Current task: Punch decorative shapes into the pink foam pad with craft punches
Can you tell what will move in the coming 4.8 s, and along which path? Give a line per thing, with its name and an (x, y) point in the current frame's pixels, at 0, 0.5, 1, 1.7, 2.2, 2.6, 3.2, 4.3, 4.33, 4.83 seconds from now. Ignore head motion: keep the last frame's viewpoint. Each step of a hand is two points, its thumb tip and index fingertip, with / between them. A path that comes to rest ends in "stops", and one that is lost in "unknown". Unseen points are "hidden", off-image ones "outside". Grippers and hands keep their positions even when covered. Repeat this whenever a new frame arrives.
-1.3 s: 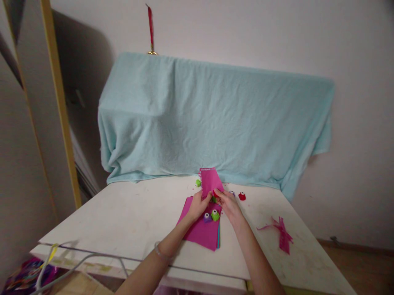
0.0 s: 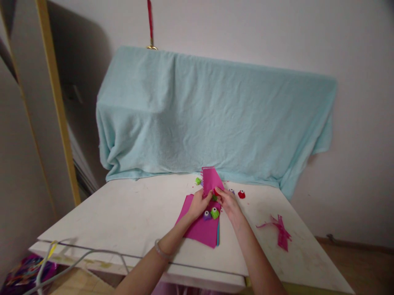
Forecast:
pink foam sheet with punched edges: (211, 179) (210, 179) (210, 179) (209, 179) (202, 180) (204, 180) hidden (204, 178) stops

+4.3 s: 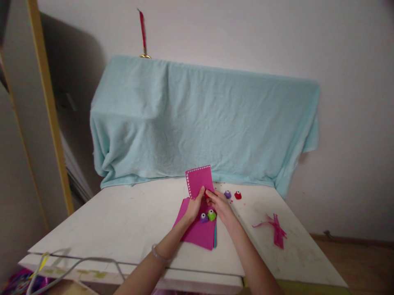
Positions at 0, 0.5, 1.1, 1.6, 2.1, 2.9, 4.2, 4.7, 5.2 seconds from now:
red craft punch: (208, 193) (208, 193) (208, 193) (208, 193) (218, 189) (213, 188) stops
right hand: (207, 192)/(206, 191) (207, 195)/(207, 195) (207, 195)/(207, 193) (208, 194)/(208, 193) (219, 186)/(219, 187) (213, 188)/(212, 186) stops

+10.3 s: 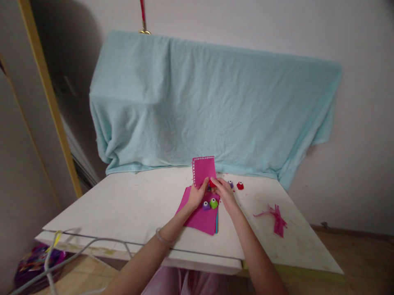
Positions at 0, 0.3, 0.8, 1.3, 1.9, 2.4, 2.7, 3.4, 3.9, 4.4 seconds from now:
left hand: (208, 178)/(209, 185) (208, 179)/(209, 186) (209, 179)/(209, 189) (209, 179)/(207, 189) (209, 180)/(207, 191) (209, 181)/(208, 191) (211, 180)/(208, 192) (217, 187)/(216, 190) (216, 187)/(214, 191) (206, 175)/(212, 183)

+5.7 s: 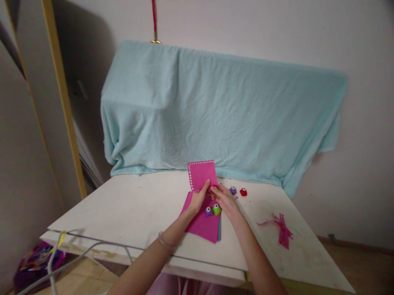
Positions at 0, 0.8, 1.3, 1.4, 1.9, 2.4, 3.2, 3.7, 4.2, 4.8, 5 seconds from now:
red craft punch: (213, 189) (214, 187) (217, 186) (218, 186) (221, 185) stops
right hand: (213, 189)/(213, 187) (215, 185)/(214, 185) (218, 184)/(217, 184) (220, 183)/(219, 184) (223, 182)/(222, 183) (223, 182)/(223, 183) stops

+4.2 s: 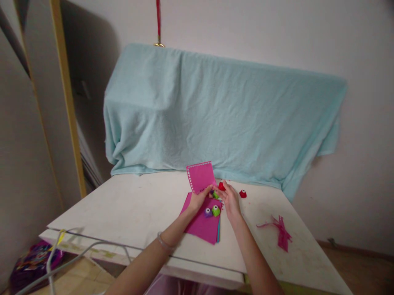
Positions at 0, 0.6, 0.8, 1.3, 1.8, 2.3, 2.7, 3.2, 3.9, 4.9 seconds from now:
right hand: (224, 183)/(224, 185) (225, 183)/(225, 186) (225, 183)/(224, 187) (224, 183)/(224, 186) (224, 183)/(224, 186) (224, 183)/(224, 186) (224, 182)/(224, 186) (224, 182)/(224, 186) (220, 184)/(219, 189) (218, 185)/(217, 191)

